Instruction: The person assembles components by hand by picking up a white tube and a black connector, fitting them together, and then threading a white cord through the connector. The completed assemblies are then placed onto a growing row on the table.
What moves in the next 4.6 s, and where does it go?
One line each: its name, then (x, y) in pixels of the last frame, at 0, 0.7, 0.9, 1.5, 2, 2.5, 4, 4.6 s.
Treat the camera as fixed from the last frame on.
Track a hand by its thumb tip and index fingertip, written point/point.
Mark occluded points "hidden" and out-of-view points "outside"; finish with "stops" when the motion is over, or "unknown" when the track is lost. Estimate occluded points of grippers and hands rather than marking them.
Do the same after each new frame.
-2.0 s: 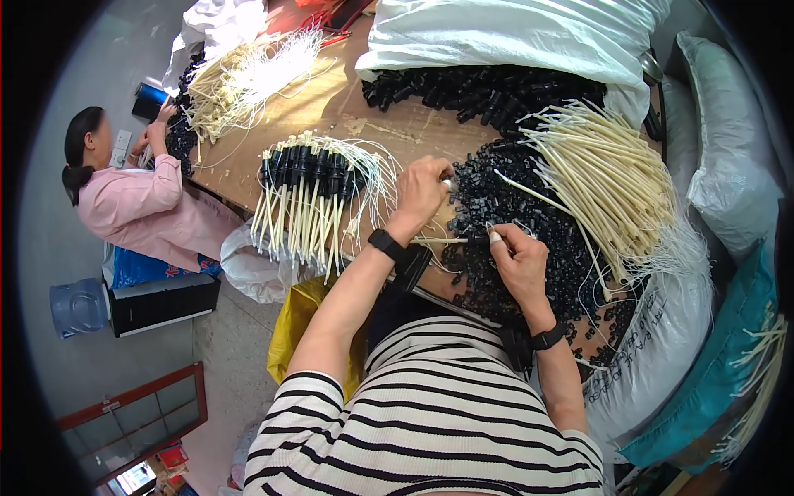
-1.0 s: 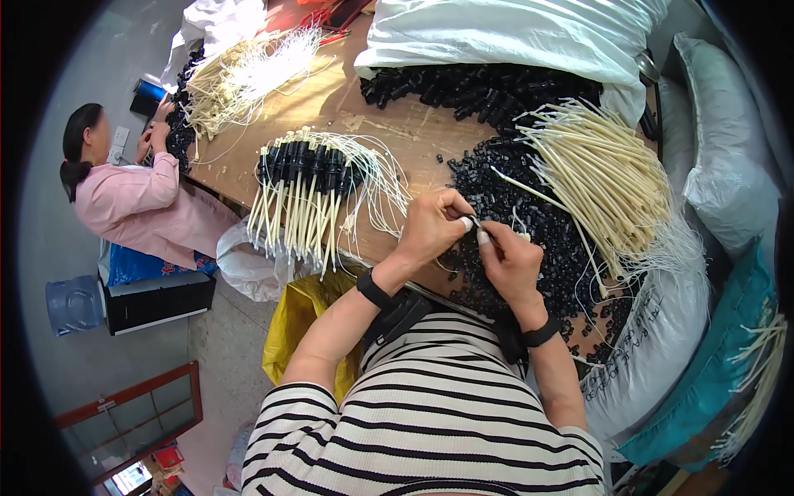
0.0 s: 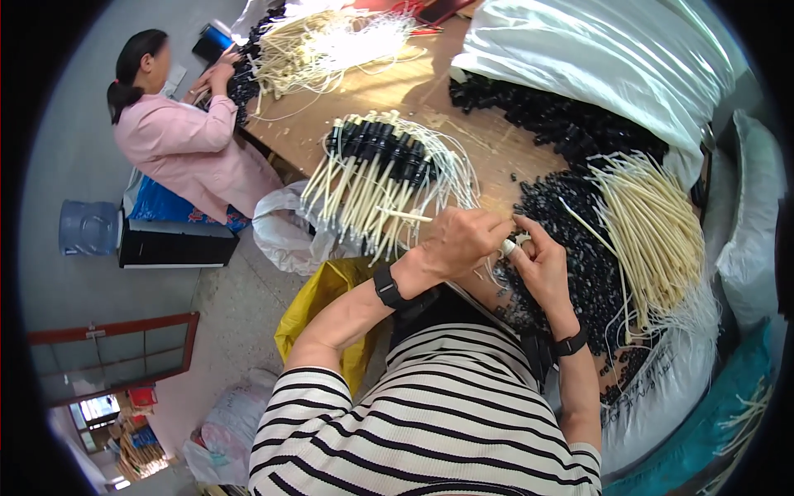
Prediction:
white tube with cord: hidden hidden hidden (576, 205) (553, 231) (556, 265) (456, 236) hidden
black connector: hidden hidden hidden (514, 159) (512, 191) (545, 264) (524, 251) (524, 256)
left hand: (496, 234)/(498, 227) (461, 162)/(475, 137) (536, 152)/(556, 140) (507, 161)/(516, 149) (512, 195)/(533, 188) (539, 262)/(559, 250) (510, 249)/(530, 239) (509, 264)/(531, 247)
right hand: (509, 247)/(518, 220) (535, 250)/(539, 232) (600, 256)/(607, 248) (602, 255)/(605, 246) (579, 272)/(580, 257) (553, 255)/(559, 251) (541, 258)/(543, 250) (534, 264)/(534, 254)

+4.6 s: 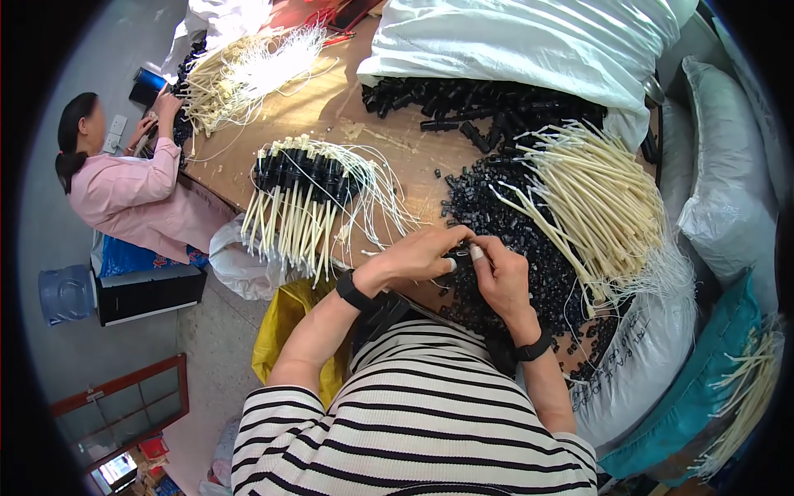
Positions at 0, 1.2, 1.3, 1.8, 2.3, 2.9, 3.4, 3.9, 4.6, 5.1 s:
white tube with cord: hidden (398, 228) (393, 230) (446, 242) (405, 239) (399, 254) (390, 246) (396, 247) (373, 244) (259, 196)
black connector: (459, 249) (455, 243) (451, 240) (477, 247) (474, 245) (467, 251) (466, 251) (470, 248) (459, 245) (273, 152)
left hand: (445, 261)/(467, 238) (457, 249)/(459, 236) (457, 246)/(457, 235) (430, 179)/(439, 164) (472, 229)/(480, 219) (469, 239)/(475, 229) (463, 235)/(464, 232) (467, 233)/(476, 221) (447, 244)/(456, 235) (276, 161)/(270, 148)
right hand: (469, 257)/(468, 246) (477, 255)/(471, 236) (475, 255)/(472, 236) (494, 243)/(489, 238) (492, 235)/(487, 236) (481, 243)/(482, 238) (482, 247)/(482, 240) (489, 243)/(493, 232) (465, 248)/(472, 238) (426, 255)/(424, 245)

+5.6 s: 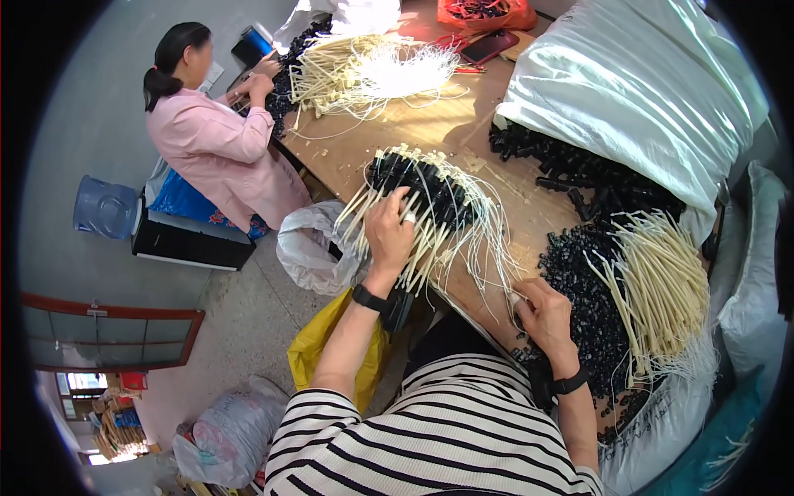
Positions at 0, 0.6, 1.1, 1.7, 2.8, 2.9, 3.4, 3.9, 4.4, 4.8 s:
white tube with cord: (390, 211) (488, 266) (474, 260) (377, 190) hidden hidden hidden hidden hidden hidden
black connector: (404, 180) (516, 266) (507, 255) (403, 173) hidden hidden hidden hidden hidden hidden
white tube with cord: hidden hidden hidden hidden (576, 269) (574, 272) (565, 291) (560, 259) (557, 285) (472, 279)
black connector: hidden hidden hidden hidden (534, 236) (533, 237) (535, 257) (541, 266) (539, 287) (540, 303)
left hand: (406, 215)/(407, 188) (509, 273)/(527, 251) (494, 259)/(512, 239) (409, 191)/(411, 162) (538, 249)/(544, 233) (537, 250)/(545, 235) (535, 258)/(545, 256) (540, 275)/(542, 270) (527, 287)/(548, 279) (532, 306)/(556, 295)
right hand: (520, 296)/(520, 284) (538, 270)/(530, 258) (537, 276)/(546, 255) (511, 313)/(511, 293) (597, 307)/(600, 293) (594, 310)/(597, 298) (583, 320)/(587, 309) (553, 322)/(563, 308) (562, 303)/(563, 296) (550, 313)/(551, 301)

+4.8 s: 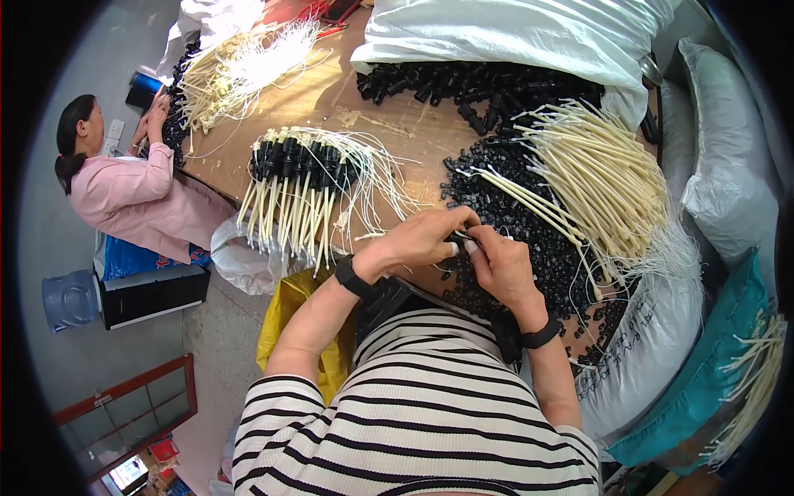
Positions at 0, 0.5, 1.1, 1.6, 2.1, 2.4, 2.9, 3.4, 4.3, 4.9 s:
white tube with cord: (375, 234) (437, 248) (439, 257) (397, 236) (388, 235) (388, 240) (370, 222) hidden hidden hidden
black connector: (458, 237) (474, 247) (478, 252) (468, 241) (468, 240) (465, 240) (421, 210) hidden hidden hidden
white tube with cord: hidden hidden hidden hidden hidden hidden hidden (518, 196) (485, 210) (442, 184)
black connector: hidden hidden hidden hidden hidden hidden hidden hidden (434, 180) (423, 193)
left hand: (451, 243)/(475, 224) (410, 207)/(412, 197) (425, 205)/(430, 194) (465, 238)/(481, 223) (458, 228)/(467, 213) (463, 245)/(476, 226) (407, 212)/(415, 200) (455, 147)/(464, 125) (426, 186)/(445, 180) (425, 206)/(430, 198)
right hand: (471, 245)/(467, 232) (487, 243)/(484, 238) (490, 241)/(487, 240) (481, 234)/(479, 225) (487, 240)/(485, 229) (492, 250)/(487, 231) (475, 224)/(482, 205) (538, 221)/(543, 215) (518, 244)/(518, 236) (523, 251)/(528, 242)

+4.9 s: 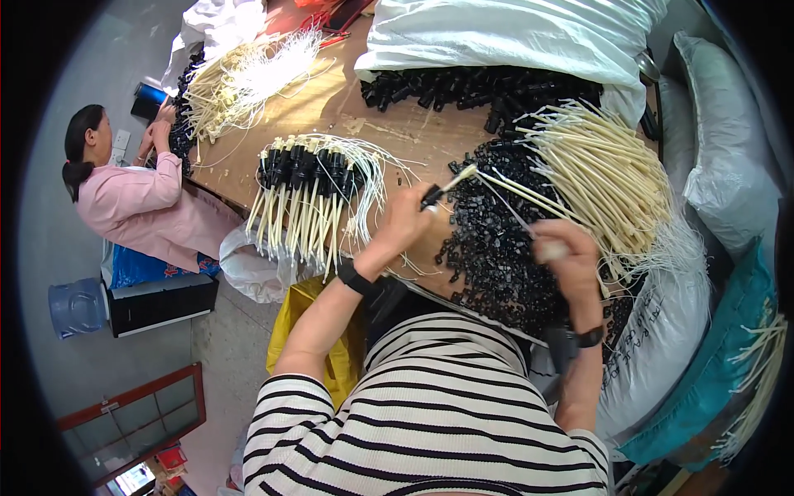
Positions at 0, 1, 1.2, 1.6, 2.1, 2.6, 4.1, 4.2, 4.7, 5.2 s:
white tube with cord: (449, 186) (405, 228) (408, 225) (397, 227) (449, 244) (414, 243) (392, 238) (388, 233) hidden hidden
black connector: (431, 196) (477, 235) (471, 229) (468, 235) (482, 240) (481, 244) (474, 236) (457, 220) hidden hidden
left hand: (432, 209)/(438, 201) (456, 237)/(480, 219) (468, 238)/(482, 214) (466, 232)/(472, 228) (443, 189)/(462, 175) (484, 230)/(489, 221) (458, 240)/(467, 229) (438, 224)/(446, 212) (425, 155)/(431, 122) (443, 159)/(459, 134)
right hand: (530, 249)/(535, 241) (485, 240)/(483, 230) (486, 241)/(483, 229) (482, 239)/(481, 227) (496, 234)/(494, 229) (491, 232)/(487, 229) (475, 244)/(482, 231) (478, 230)/(483, 211) (515, 216)/(519, 203) (562, 226)/(567, 216)

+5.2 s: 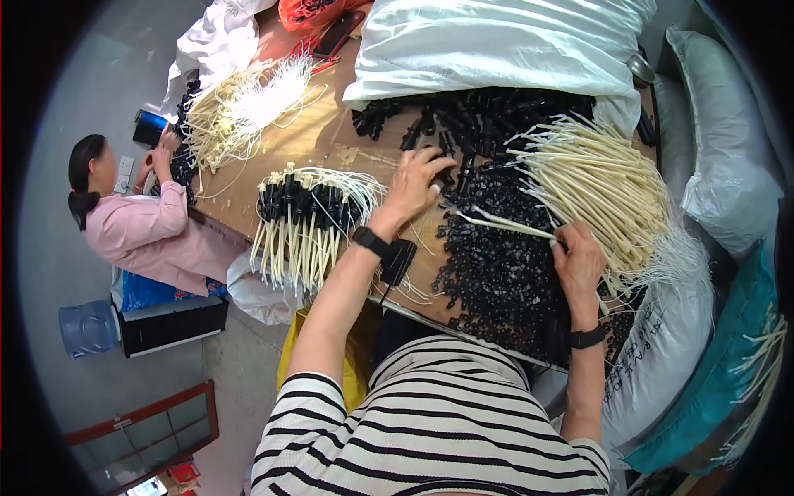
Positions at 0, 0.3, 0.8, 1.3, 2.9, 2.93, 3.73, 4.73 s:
white tube with cord: (519, 227) (495, 205) (488, 221) (515, 258) (386, 267) (386, 267) (400, 265) (397, 264)
black connector: (442, 175) (432, 185) (442, 207) (497, 257) (454, 270) (453, 271) (470, 271) (477, 268)
left hand: (433, 184)/(447, 158) (436, 199)/(436, 174) (443, 219)/(450, 198) (473, 248)/(488, 238) (452, 272)/(457, 259) (452, 273)/(454, 264) (464, 253)/(470, 249) (468, 267)/(480, 247)
right hand: (556, 243)/(560, 233) (539, 238)/(534, 225) (521, 259)/(517, 242) (522, 255)/(524, 227) (469, 272)/(468, 262) (467, 275)/(466, 264) (482, 256)/(480, 254) (500, 262)/(491, 251)

